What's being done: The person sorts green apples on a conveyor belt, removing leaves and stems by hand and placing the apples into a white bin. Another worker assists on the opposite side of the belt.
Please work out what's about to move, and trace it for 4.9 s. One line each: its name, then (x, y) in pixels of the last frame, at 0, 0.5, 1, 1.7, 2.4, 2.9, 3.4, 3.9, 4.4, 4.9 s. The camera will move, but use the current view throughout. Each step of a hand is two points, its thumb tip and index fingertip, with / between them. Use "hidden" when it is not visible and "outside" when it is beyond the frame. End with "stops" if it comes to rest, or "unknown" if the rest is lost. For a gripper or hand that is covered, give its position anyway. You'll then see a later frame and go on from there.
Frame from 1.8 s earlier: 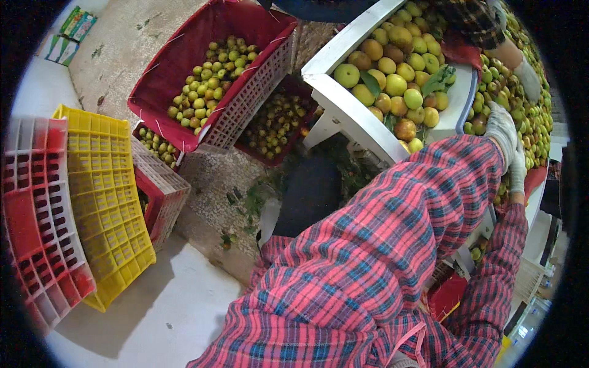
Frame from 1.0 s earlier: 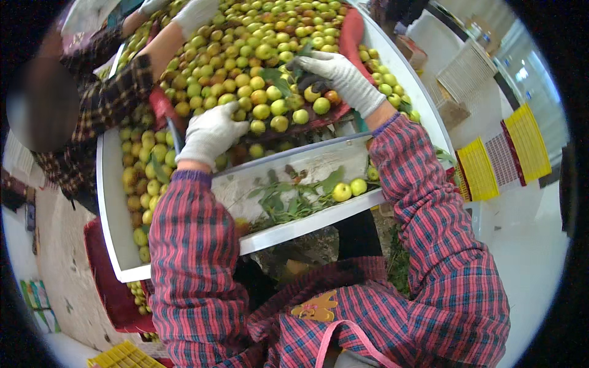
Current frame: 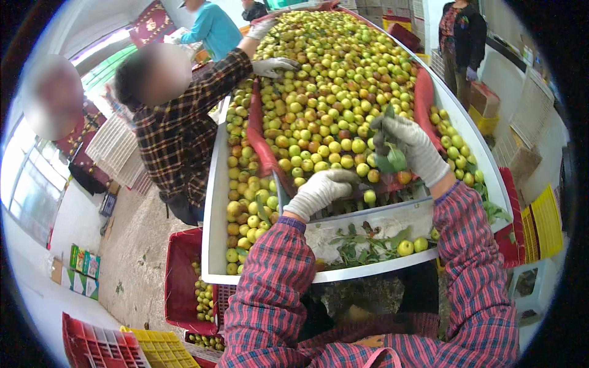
left hand: (350, 189)/(355, 179) (345, 203)/(347, 196) (326, 185)/(312, 161) (318, 180)/(302, 158) (321, 172)/(306, 152) (323, 185)/(301, 156) (324, 186)/(303, 157) (322, 182)/(297, 155) (325, 182)/(313, 169) (318, 169)/(301, 152)
right hand: (389, 117)/(374, 123) (390, 138)/(393, 120) (348, 178)/(342, 166) (340, 209)/(323, 196) (359, 159)/(354, 143) (359, 120)/(364, 102) (371, 122)/(379, 106) (329, 169)/(323, 148) (367, 132)/(375, 118) (350, 203)/(338, 190)

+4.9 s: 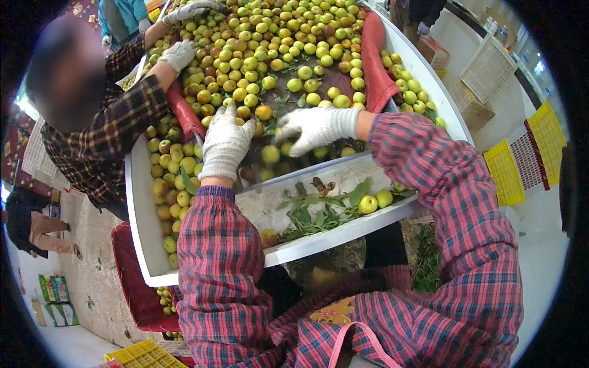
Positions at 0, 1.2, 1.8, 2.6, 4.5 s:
left hand: (250, 122)/(228, 104) (326, 114)/(319, 102) (206, 273)/(188, 255) (252, 295)/(244, 283) (237, 166)/(240, 150)
right hand: (294, 158)/(278, 143) (341, 78)/(338, 73) (319, 120)/(313, 103) (299, 78)/(297, 67) (279, 125)/(278, 120)

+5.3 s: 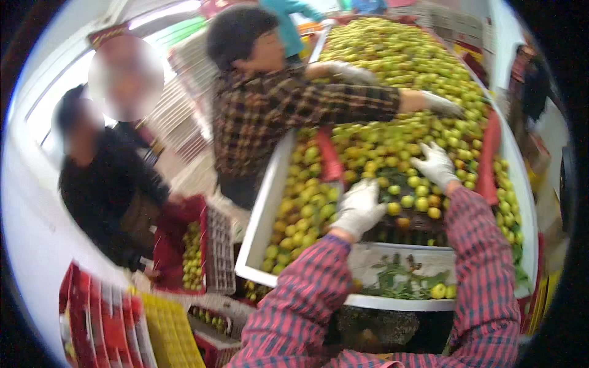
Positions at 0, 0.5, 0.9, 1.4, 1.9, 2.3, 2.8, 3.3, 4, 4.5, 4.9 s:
left hand: (384, 206)/(371, 183) (394, 208)/(384, 192) (406, 194)/(402, 189) (417, 203)/(414, 198) (390, 204)/(382, 194) (385, 193)/(375, 183) (391, 185)/(372, 157) (386, 201)/(374, 183) (384, 205)/(378, 192) (384, 198)/(374, 183) (387, 207)/(377, 187)
right hand: (413, 162)/(423, 145) (444, 160)/(442, 149) (418, 200)/(416, 179) (463, 168)/(454, 161) (418, 206)/(414, 198) (450, 141)/(449, 133) (386, 193)/(381, 174) (444, 170)/(454, 154) (439, 149)/(443, 136) (408, 186)/(404, 170) (445, 154)/(458, 141)

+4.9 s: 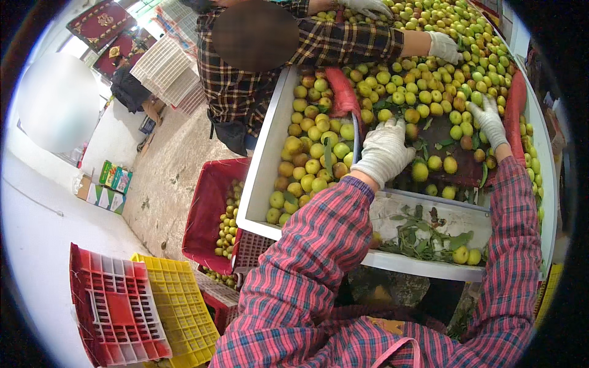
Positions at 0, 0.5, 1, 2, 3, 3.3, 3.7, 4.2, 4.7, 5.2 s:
left hand: (411, 150)/(399, 127) (402, 150)/(390, 120) (399, 132)/(389, 110) (408, 152)/(403, 120) (412, 136)/(403, 106) (412, 134)/(397, 106) (402, 146)/(388, 115) (410, 159)/(405, 133) (409, 150)/(400, 121) (399, 130)/(389, 109)
right hand: (471, 103)/(484, 94) (417, 135)/(413, 121) (448, 112)/(455, 100) (433, 95)/(435, 77) (409, 99)/(409, 79) (419, 164)/(413, 138) (482, 140)/(490, 125) (467, 154)/(475, 131) (463, 96)/(470, 91) (433, 119)/(438, 108)

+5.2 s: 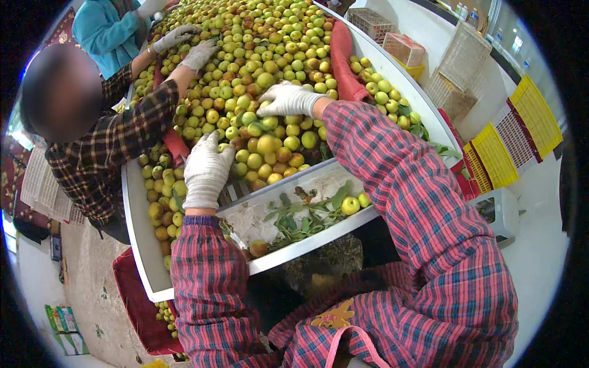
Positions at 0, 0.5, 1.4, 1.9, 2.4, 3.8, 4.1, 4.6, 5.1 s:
left hand: (229, 146)/(215, 133) (221, 146)/(206, 134) (229, 155)/(215, 143) (221, 122)/(201, 116) (217, 118)/(200, 117) (248, 149)/(224, 133) (272, 157)/(260, 146) (236, 139)/(212, 130) (271, 150)/(262, 153)
right hand: (260, 116)/(264, 102) (292, 97)/(296, 90) (274, 151)/(270, 138) (296, 134)/(293, 122) (303, 109)/(307, 108) (281, 162)/(271, 146) (310, 94)/(314, 78) (275, 162)/(267, 153) (295, 122)/(294, 104)

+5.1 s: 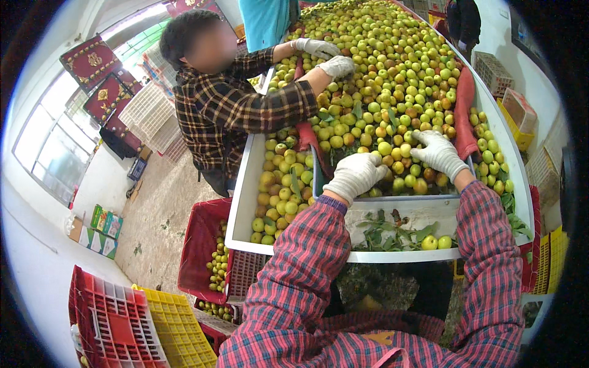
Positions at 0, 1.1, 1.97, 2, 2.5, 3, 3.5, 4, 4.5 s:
left hand: (386, 169)/(377, 169) (376, 159)/(364, 141) (366, 157)/(354, 139) (366, 160)/(355, 140) (372, 149)/(365, 136) (372, 166)/(361, 153) (363, 148)/(351, 133) (361, 156)/(345, 135) (354, 152)/(337, 133)
right hand: (412, 153)/(415, 136) (384, 187)/(380, 178) (385, 175)/(379, 167) (387, 166)/(382, 161) (405, 161)/(405, 136) (425, 133)/(430, 117) (389, 159)/(383, 148) (400, 157)/(399, 131) (426, 138)/(430, 119)

